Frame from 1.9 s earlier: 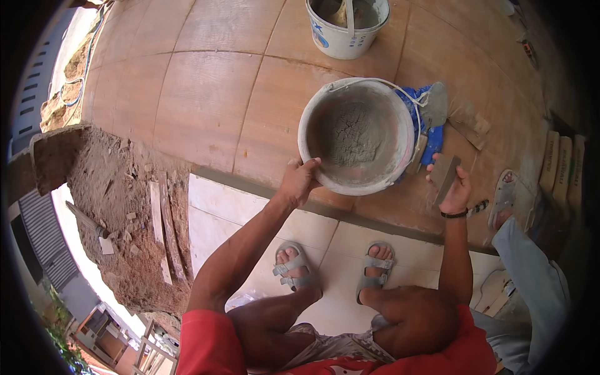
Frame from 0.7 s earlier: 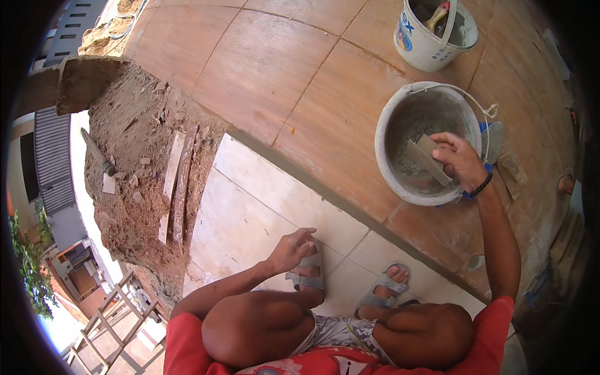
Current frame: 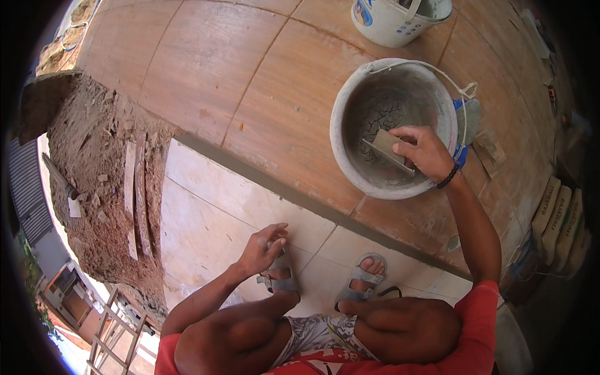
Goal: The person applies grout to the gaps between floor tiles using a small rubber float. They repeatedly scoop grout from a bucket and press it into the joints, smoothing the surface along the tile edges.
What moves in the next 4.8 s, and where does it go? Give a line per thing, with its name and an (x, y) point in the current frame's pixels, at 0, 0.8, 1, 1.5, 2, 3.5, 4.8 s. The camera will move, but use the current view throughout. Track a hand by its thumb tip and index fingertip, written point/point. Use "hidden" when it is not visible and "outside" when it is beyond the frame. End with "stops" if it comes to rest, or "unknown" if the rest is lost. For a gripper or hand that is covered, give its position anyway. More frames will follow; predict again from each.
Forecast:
small rubber grout float: (390, 150) (392, 163) (386, 169) (223, 139) (216, 134) (250, 166) (231, 135)
left hand: (283, 241)/(285, 225) (264, 228)/(262, 211) (213, 194)/(198, 178) (192, 166)/(174, 159) stops
right hand: (395, 148)/(389, 139) (398, 149)/(389, 145) (393, 151)/(374, 142) (226, 128)/(225, 124) (216, 125)/(216, 119) (255, 164)/(252, 151) (232, 127)/(234, 121)

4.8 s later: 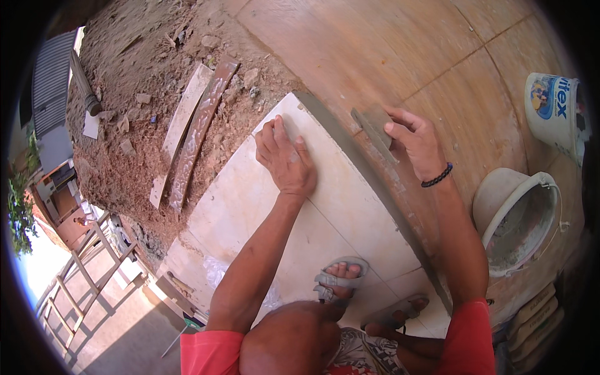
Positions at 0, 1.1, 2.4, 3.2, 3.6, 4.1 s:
small rubber grout float: (375, 130) (355, 121) (389, 171) (373, 149) (412, 236) (395, 197)
right hand: (388, 126)/(382, 113) (365, 123)/(362, 106) (404, 165)/(398, 153) (384, 153)/(381, 134) (423, 246)/(423, 230) (408, 203)/(407, 183)

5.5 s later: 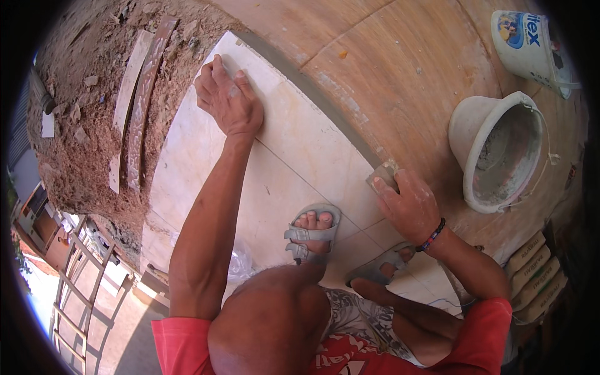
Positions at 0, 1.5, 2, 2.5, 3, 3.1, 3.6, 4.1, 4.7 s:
small rubber grout float: (383, 176) (413, 216) (419, 230) (415, 232) (400, 200) (414, 220) (388, 173) (429, 237) (292, 51)
right hand: (386, 198)/(379, 180) (421, 217)/(422, 206) (426, 234)/(430, 219) (423, 237)/(423, 223) (409, 207)/(404, 190) (424, 226)/(421, 213) (401, 181)/(393, 160) (439, 243)/(437, 232) (307, 47)/(298, 32)

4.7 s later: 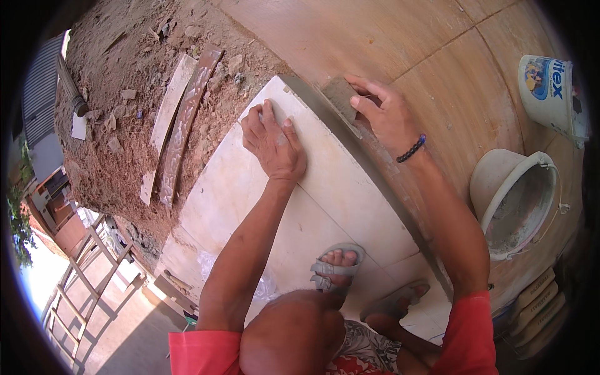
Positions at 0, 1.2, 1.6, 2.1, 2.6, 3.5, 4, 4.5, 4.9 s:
small rubber grout float: (340, 102) (326, 81) (374, 165) (428, 242) (305, 72) (419, 234) (436, 239) (426, 248) (457, 289)
left hand: (287, 121)/(268, 103) (291, 122)/(271, 102) (290, 121)/(269, 102) (288, 120)/(268, 102) (293, 119)/(274, 101) (285, 116)/(266, 98) (284, 116)/(265, 98) (280, 114)/(261, 96) (273, 110)/(254, 93)
right hand: (355, 100)/(347, 82) (338, 77)/(332, 63) (390, 170)/(384, 151) (442, 245)/(442, 227) (318, 65)/(312, 48) (430, 238)/(428, 225) (444, 237)/(443, 222) (436, 254)/(434, 242) (463, 293)/(464, 283)

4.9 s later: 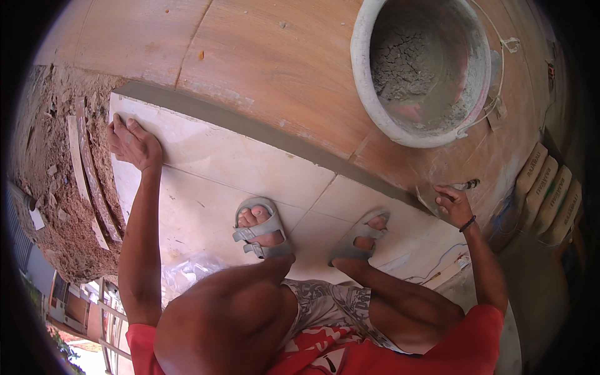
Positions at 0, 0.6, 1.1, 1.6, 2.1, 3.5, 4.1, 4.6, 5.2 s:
small rubber grout float: (428, 199) (345, 158) (426, 204) (375, 176) (436, 206) (409, 195) (433, 206) (390, 195) (434, 207)
left hand: (130, 119)/(115, 116) (122, 181)/(103, 160) (162, 256)/(131, 222) (279, 233)/(248, 175) (239, 233)/(204, 185) (271, 234)/(247, 180) (272, 233)/(245, 178) unknown
right hand: (438, 200)/(435, 189) (353, 154)/(338, 139) (434, 205)/(428, 194) (384, 175)/(372, 162) (446, 208)/(440, 197) (419, 194)/(411, 183) (442, 211)/(441, 197) (394, 216)/(388, 200) (443, 202)/(435, 193)

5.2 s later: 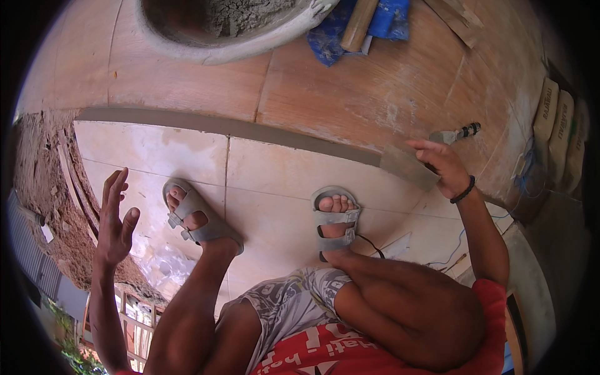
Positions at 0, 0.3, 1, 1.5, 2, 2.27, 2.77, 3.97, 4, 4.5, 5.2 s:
small rubber grout float: (409, 164) (387, 155) (352, 148) (387, 153) (326, 140) (410, 167) (312, 128) (458, 181) (457, 179) (413, 174) (462, 206)
right hand: (418, 153)/(407, 145) (394, 151)/(389, 140) (350, 132)/(355, 122) (392, 140)/(391, 127) (336, 135)/(318, 122) (425, 169)/(414, 157) (328, 124)/(313, 108) (465, 183)/(460, 170) (467, 181)/(461, 167) (423, 188)/(414, 171) (469, 210)/(466, 196)

